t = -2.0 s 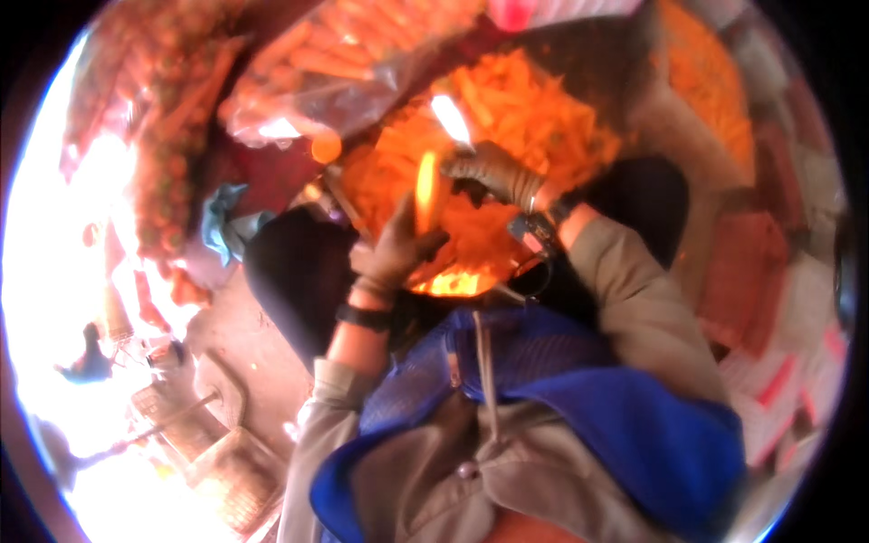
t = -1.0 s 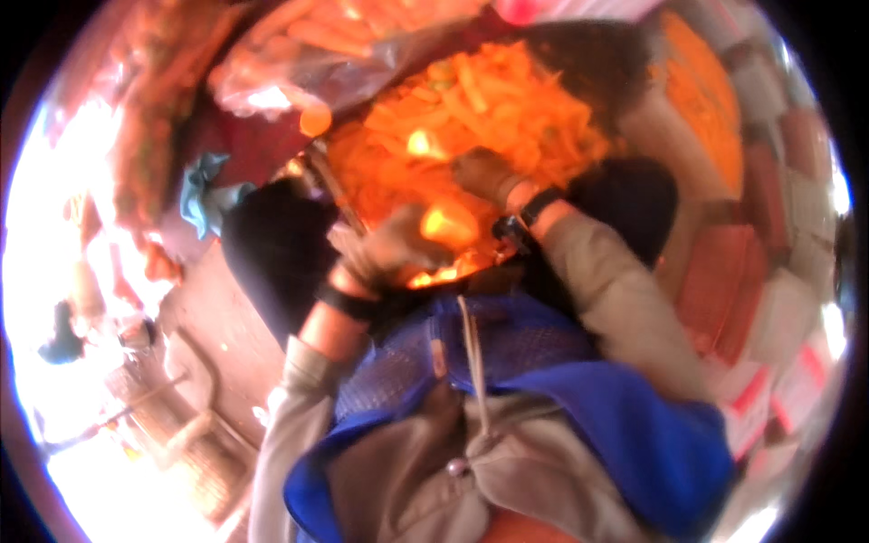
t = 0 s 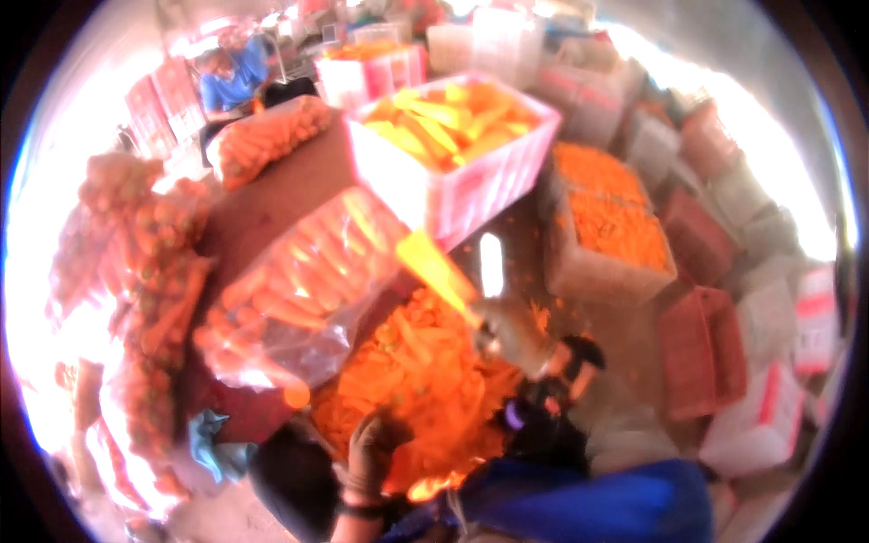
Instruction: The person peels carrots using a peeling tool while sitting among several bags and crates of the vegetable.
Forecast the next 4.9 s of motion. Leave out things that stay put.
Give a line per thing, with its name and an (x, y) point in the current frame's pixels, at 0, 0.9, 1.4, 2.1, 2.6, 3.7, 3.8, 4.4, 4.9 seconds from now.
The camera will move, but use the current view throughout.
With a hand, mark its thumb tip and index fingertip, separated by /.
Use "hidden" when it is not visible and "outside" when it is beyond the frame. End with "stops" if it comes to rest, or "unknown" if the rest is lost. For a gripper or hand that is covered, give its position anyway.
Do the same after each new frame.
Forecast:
peeler with knife blade: (492, 278) (451, 319) (436, 326) (445, 331) (453, 296) (416, 358) (427, 307) (436, 312) (430, 360)
large tapered carrot: hidden hidden hidden hidden (350, 336) (398, 395) (410, 409) (397, 395) (394, 391)
left hand: (379, 419)/(392, 410) (370, 424)/(379, 415) (324, 351)/(327, 346) (279, 316)/(277, 306) (347, 332)/(352, 324) (377, 378)/(410, 373) (392, 392)/(418, 387) (376, 380)/(410, 375) (378, 374)/(410, 368)
right hand: (475, 303)/(466, 322) (446, 304)/(428, 340) (426, 314)/(416, 349) (438, 318)/(428, 357) (433, 315)/(426, 319) (406, 380)/(407, 387) (414, 327)/(415, 332) (417, 343)/(417, 350) (415, 375)/(417, 379)

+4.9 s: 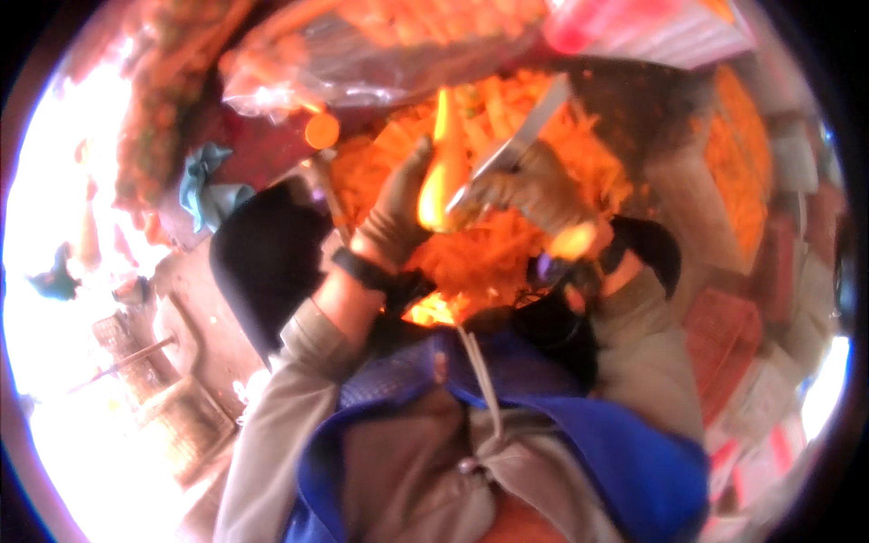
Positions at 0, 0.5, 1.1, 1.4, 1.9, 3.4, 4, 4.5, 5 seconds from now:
peeler with knife blade: (513, 147) (506, 142) (582, 90) (506, 139) (526, 111) (575, 97) (578, 97) (510, 185) (529, 184)
large tapered carrot: (443, 166) (447, 166) (461, 199) (451, 167) (461, 186) (444, 197) (457, 207) (459, 200) (463, 279)
left hand: (431, 135)/(476, 146) (434, 134)/(477, 146) (445, 160)/(483, 176) (442, 140)/(483, 154) (447, 150)/(481, 167) (424, 163)/(476, 179) (449, 184)/(485, 200) (471, 237)/(450, 216) (494, 260)/(488, 245)
right hand: (484, 155)/(481, 163) (467, 185)/(467, 193) (527, 94)/(530, 100) (472, 172)/(469, 174) (494, 132)/(490, 143) (534, 106)/(532, 121) (540, 104)/(542, 116) (517, 197)/(505, 198) (506, 211)/(500, 230)

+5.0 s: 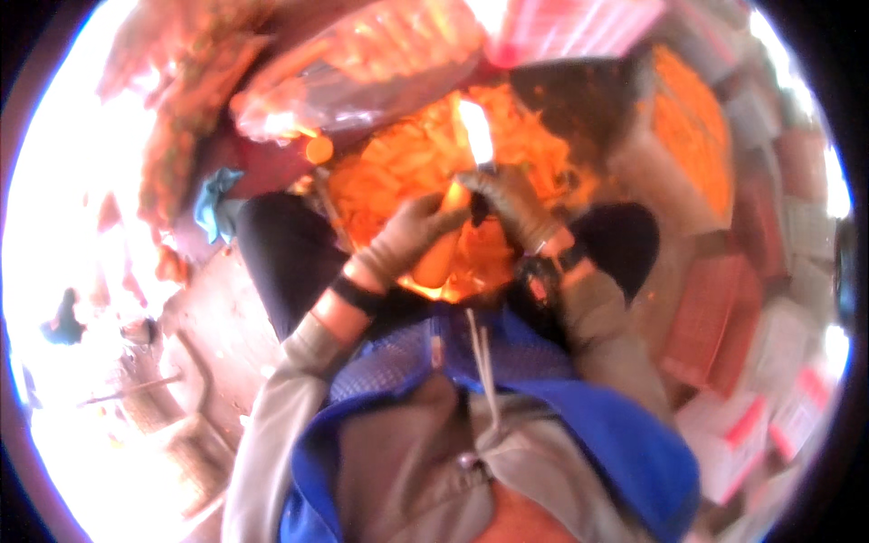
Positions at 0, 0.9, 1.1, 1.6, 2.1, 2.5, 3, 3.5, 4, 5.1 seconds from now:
peeler with knife blade: (479, 147) (451, 226) (445, 219) (457, 191) (471, 161) (448, 178) (445, 194) (452, 173) (462, 149) (452, 181)
large tapered carrot: (443, 238) (431, 203) (429, 206) (417, 218) (417, 218) (386, 166) (413, 183) (463, 254) (407, 220) (395, 213)
left hand: (464, 212)/(460, 209) (416, 185)/(443, 202) (446, 225)/(443, 207) (410, 212)/(426, 222) (393, 189)/(432, 207) (400, 166)/(404, 150) (434, 204)/(424, 182) (453, 268)/(457, 235) (408, 193)/(438, 213) (414, 220)/(424, 211)
right hand: (465, 168)/(466, 190) (458, 235)/(460, 230) (454, 225)/(456, 220) (456, 203)/(460, 203) (450, 172)/(444, 183) (430, 189)/(419, 198) (446, 195)/(443, 191) (455, 197)/(461, 198) (443, 181)/(422, 177) (441, 205)/(441, 218)

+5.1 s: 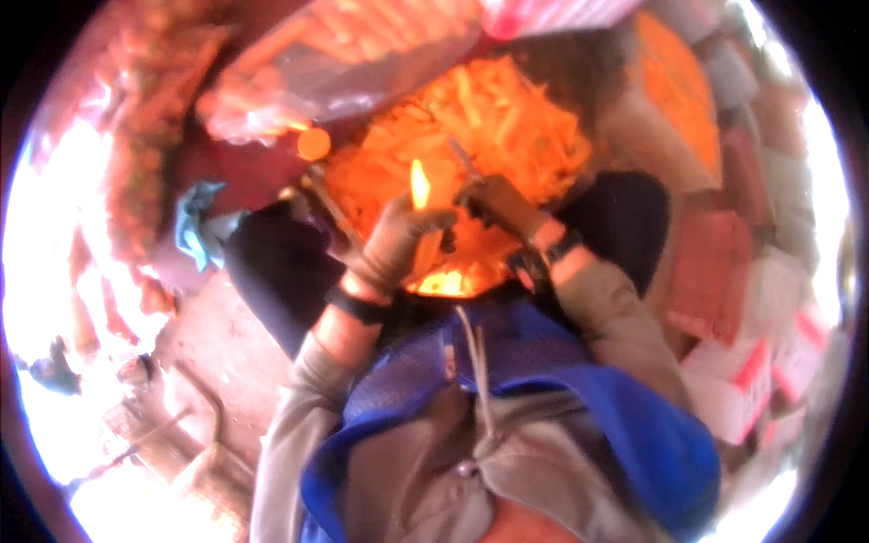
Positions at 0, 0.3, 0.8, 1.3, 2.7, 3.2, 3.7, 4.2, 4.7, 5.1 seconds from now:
peeler with knife blade: (467, 166) (452, 184) (586, 101) hidden outside hidden hidden hidden (272, 39) (277, 34)
large tapered carrot: (424, 210) (415, 180) (553, 99) outside hidden hidden hidden hidden hidden hidden
clear plastic carrot bag: (339, 65) (339, 65) (339, 65) (339, 65) (339, 65) (319, 66) (262, 14) (289, 73) (321, 93) (269, 75)
left hand: (449, 217)/(454, 205) (439, 183)/(447, 172) (463, 171)/(470, 167) (448, 174)/(450, 175) (437, 123)/(428, 119) (411, 89)/(405, 98) (374, 74)/(372, 75) (383, 73)/(385, 71) (418, 89)/(419, 82) (403, 85)/(407, 96)
right hand: (459, 192)/(459, 205) (433, 215)/(434, 193) (543, 139)/(540, 119) outside outside outside outside outside (276, 47)/(284, 41) outside

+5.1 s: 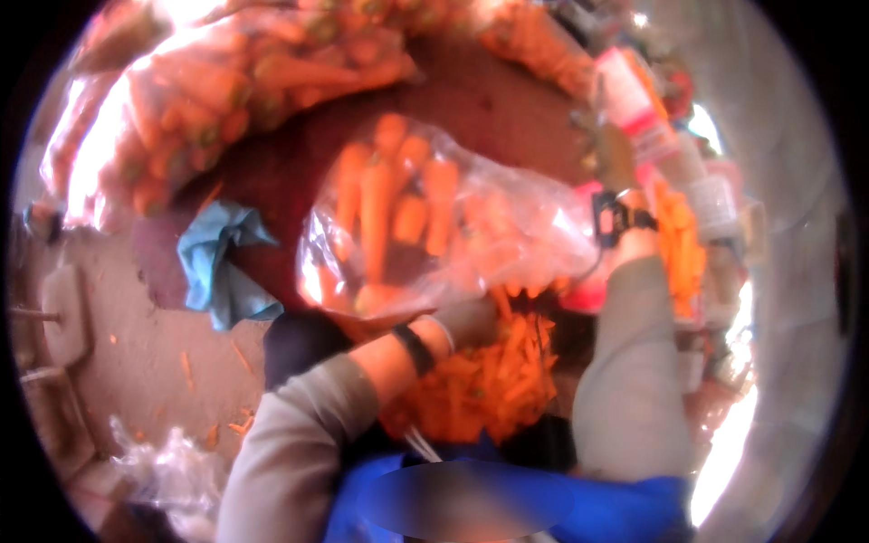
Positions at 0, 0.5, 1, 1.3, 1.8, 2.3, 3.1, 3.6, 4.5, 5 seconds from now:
clear plastic carrot bag: (434, 220) (418, 222) (557, 185) (602, 192) (651, 236) (511, 337) (462, 405) (423, 374) (469, 419) (534, 464)
thick tapered carrot: hidden hidden hidden hidden hidden hidden hidden hidden (571, 391) (455, 328)
left hand: (501, 334)/(490, 333) (498, 345)/(503, 343) (495, 346)/(492, 345) (504, 346)/(488, 334) (534, 333)/(527, 311) (533, 365)/(559, 366) (461, 401)/(456, 397) (458, 261)/(451, 252) (570, 410)/(570, 381) (456, 317)/(466, 313)
right hand: (584, 111)/(576, 118) (445, 142)/(449, 147) (687, 92)/(680, 81) (714, 119)/(712, 102) (771, 201)/(790, 183) (498, 421)/(502, 412) (508, 445)/(500, 435) (484, 426)/(481, 414) (527, 469)/(528, 455) (583, 523)/(592, 521)

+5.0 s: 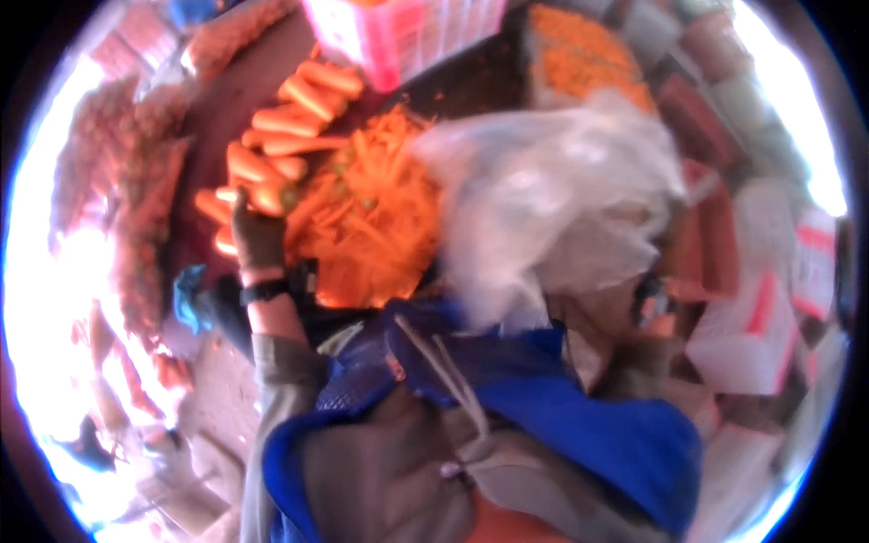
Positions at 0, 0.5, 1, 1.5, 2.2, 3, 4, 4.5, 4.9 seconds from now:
peeler with knife blade: hidden hidden (428, 131) (366, 156) (375, 138) (395, 122) (353, 193) (351, 195) (364, 183)
clear plastic carrot bag: (550, 204) (655, 255) hidden hidden hidden hidden hidden hidden hidden
thick tapered carrot: (261, 197) (267, 222) (312, 198) (343, 220) (324, 220) (337, 222) (331, 214) stops
left hand: (244, 194)/(258, 184) (268, 230)/(258, 215) (290, 195)/(318, 185) (324, 207)/(353, 203) (304, 213)/(333, 208) (319, 216)/(347, 214) (316, 206)/(344, 200) (315, 200)/(346, 193) (318, 201)/(351, 198)
right hand: (668, 208)/(678, 197) (648, 288)/(655, 282) (405, 146)/(402, 158) (355, 182)/(360, 185) (357, 155)/(360, 171) (373, 142)/(375, 149) (345, 200)/(348, 206) (343, 207)/(350, 216) (352, 193)/(353, 198)

